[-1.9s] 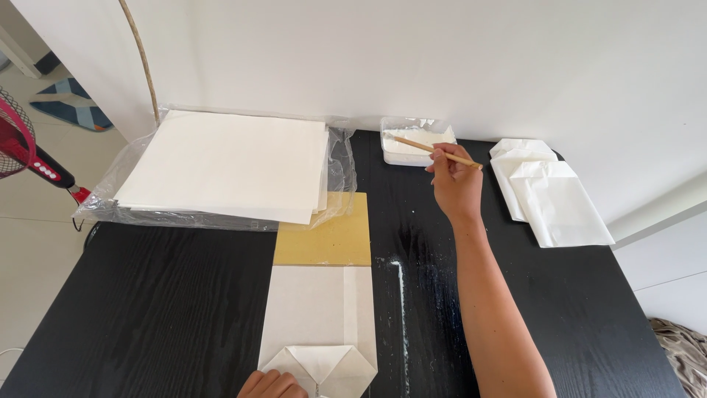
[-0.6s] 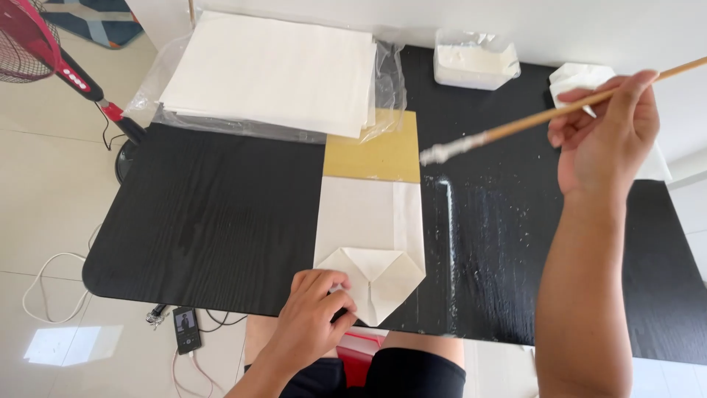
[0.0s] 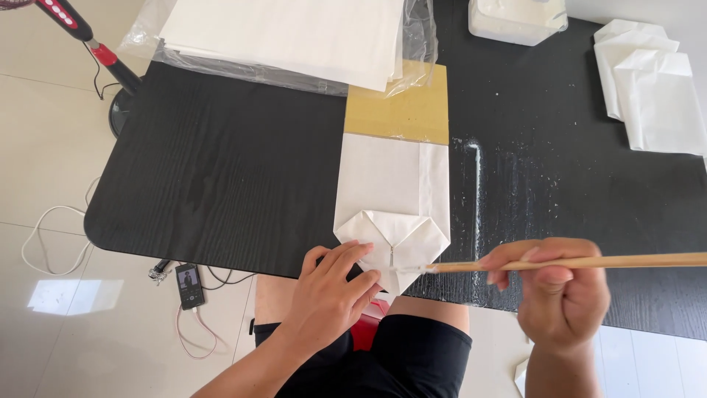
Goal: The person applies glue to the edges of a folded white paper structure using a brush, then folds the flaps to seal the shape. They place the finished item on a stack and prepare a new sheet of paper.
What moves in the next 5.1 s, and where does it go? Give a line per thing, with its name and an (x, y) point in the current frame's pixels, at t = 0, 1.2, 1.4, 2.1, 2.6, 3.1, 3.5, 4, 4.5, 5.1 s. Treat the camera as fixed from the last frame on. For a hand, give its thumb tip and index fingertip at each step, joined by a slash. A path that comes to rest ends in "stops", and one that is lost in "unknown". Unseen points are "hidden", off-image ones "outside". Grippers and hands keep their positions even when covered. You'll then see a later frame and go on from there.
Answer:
wooden glue brush: (558, 263) (571, 311) (547, 338) (548, 367) (539, 350) (579, 320) (555, 298) (557, 293) (542, 284) (549, 284)
left hand: (376, 280)/(370, 280) (383, 297)/(371, 232) (383, 299)/(371, 234) (376, 292)/(372, 234) (372, 291)/(372, 234) (376, 296)/(369, 237) (371, 298)/(368, 240) (369, 296)/(364, 234) (373, 294)/(349, 238) (369, 296)/(348, 241)
right hand: (558, 269)/(534, 261) (547, 317)/(542, 295) (510, 343)/(506, 314) (500, 370)/(494, 345) (494, 343)/(491, 330) (555, 319)/(540, 310) (532, 294)/(519, 294) (536, 289)/(522, 287) (514, 283)/(500, 281) (533, 282)/(519, 279)

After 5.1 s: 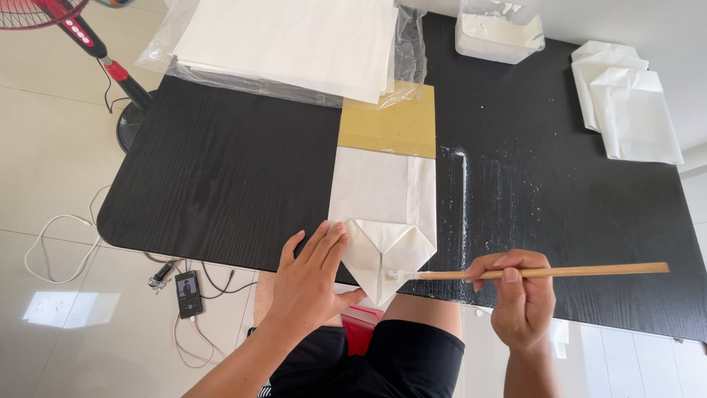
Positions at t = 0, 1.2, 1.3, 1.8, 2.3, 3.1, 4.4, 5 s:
wooden glue brush: (528, 273) (519, 316) (519, 311) (514, 314) (553, 290) (527, 288) (528, 285) (531, 275)
folded white paper bag: (382, 219) (397, 202) (398, 200) (397, 197) (395, 198) (390, 208) (388, 212) (388, 213)
left hand: (365, 292)/(345, 239) (391, 304)/(363, 214) (393, 300)/(363, 213) (394, 298)/(366, 213) (391, 297)/(362, 216) (378, 294)/(355, 226) (369, 291)/(353, 230) (371, 291)/(354, 232)
right hand: (514, 271)/(501, 269) (486, 300)/(482, 295) (486, 297)/(481, 296) (478, 298)/(474, 295) (519, 284)/(508, 281) (493, 283)/(483, 283) (497, 282)/(485, 286) (507, 276)/(494, 282)

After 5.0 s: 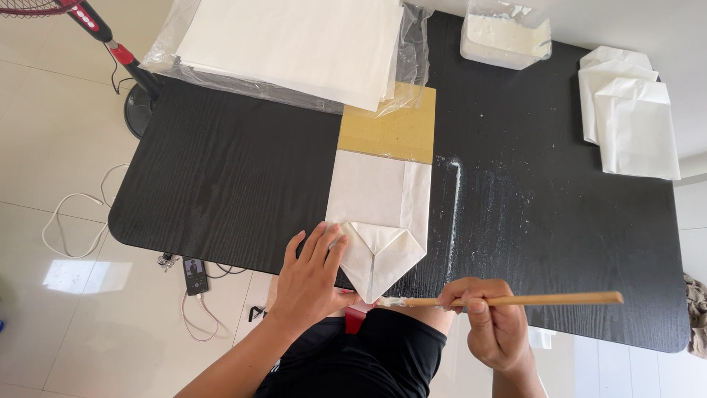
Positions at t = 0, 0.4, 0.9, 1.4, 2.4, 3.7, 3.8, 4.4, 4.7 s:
wooden glue brush: (499, 301) (479, 294) (478, 291) (490, 290) (533, 298) (486, 293) (490, 294) stops
right hand: (477, 300)/(466, 303) (458, 294)/(450, 295) (460, 289)/(451, 289) (472, 287)/(462, 289) (500, 295)/(489, 293) (463, 293)/(452, 294) stops

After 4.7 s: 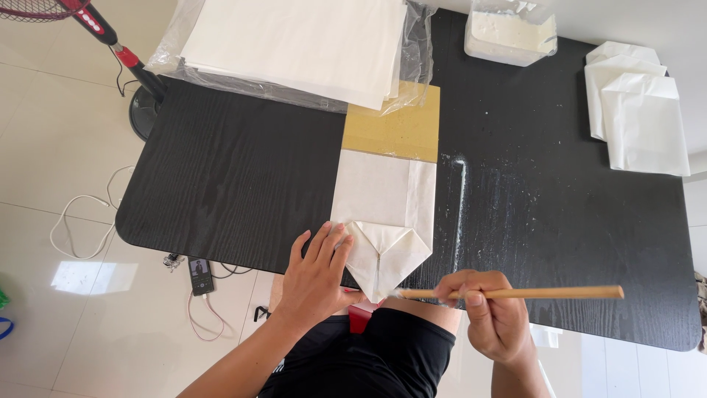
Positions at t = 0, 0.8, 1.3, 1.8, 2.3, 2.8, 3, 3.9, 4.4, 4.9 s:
wooden glue brush: (504, 294) (472, 289) (490, 299) (495, 302) (502, 304) (497, 300) (474, 299) (501, 347) (443, 370) (477, 329)
right hand: (473, 293)/(462, 294) (451, 289)/(440, 290) (466, 299)/(454, 295) (467, 299)/(457, 296) (476, 299)/(463, 300) (469, 298)/(458, 300) (455, 298)/(443, 298) (472, 327)/(468, 323) (436, 359)/(432, 362) (456, 322)/(445, 318)

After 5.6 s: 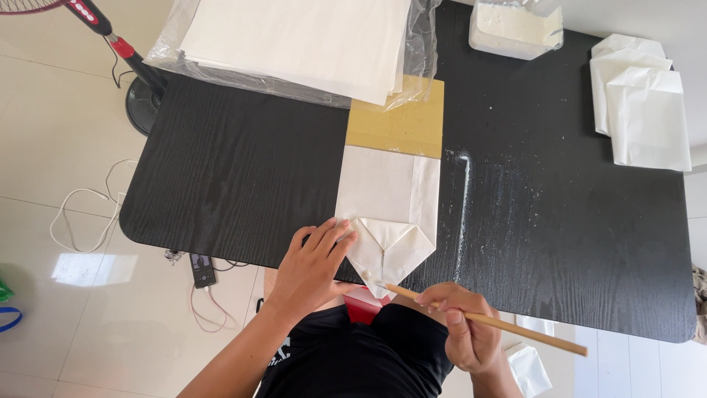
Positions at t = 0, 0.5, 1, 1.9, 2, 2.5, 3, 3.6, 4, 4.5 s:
wooden glue brush: (479, 318) (501, 319) (498, 323) (491, 282) (503, 286) (536, 296) (521, 289) (495, 281) (529, 296) (530, 297)
right hand: (456, 310)/(445, 306) (477, 314)/(467, 310) (478, 321)/(466, 318) (483, 283)/(468, 288) (493, 286)/(478, 290) (524, 294)/(504, 296) (514, 288)/(497, 293) (491, 281)/(476, 287) (522, 294)/(506, 296) (527, 297)/(508, 298)

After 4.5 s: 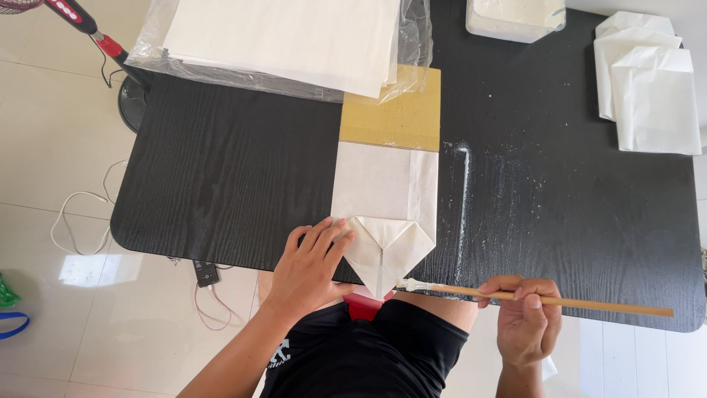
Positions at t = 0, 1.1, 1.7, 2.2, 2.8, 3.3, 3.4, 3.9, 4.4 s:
wooden glue brush: (534, 300) (524, 321) (626, 218) (575, 19) (535, 35) (538, 46) stops
folded white paper bag: (384, 213) (384, 214) (385, 216) (383, 216) (384, 216) (384, 218) (384, 216) (381, 238) (379, 238)
yellow rectangular board: (390, 113) (390, 113) (390, 113) (390, 113) (390, 113) (390, 113) (390, 112) (392, 126) (390, 134)
left hand: (359, 287)/(350, 236) (361, 289)/(350, 236) (365, 289)/(351, 236) (363, 289)/(350, 236) (366, 289)/(350, 235) (366, 292)/(362, 225) (367, 292)/(366, 223) (360, 297)/(364, 246) (375, 294)/(362, 242)
right hand: (531, 297)/(511, 298) (503, 315)/(488, 316) (609, 198)/(582, 207) (569, 16)/(566, 13) (509, 59)/(550, 40) (426, 265)/(415, 215) (396, 294)/(394, 228) (405, 299)/(390, 253) (386, 290)/(395, 248)

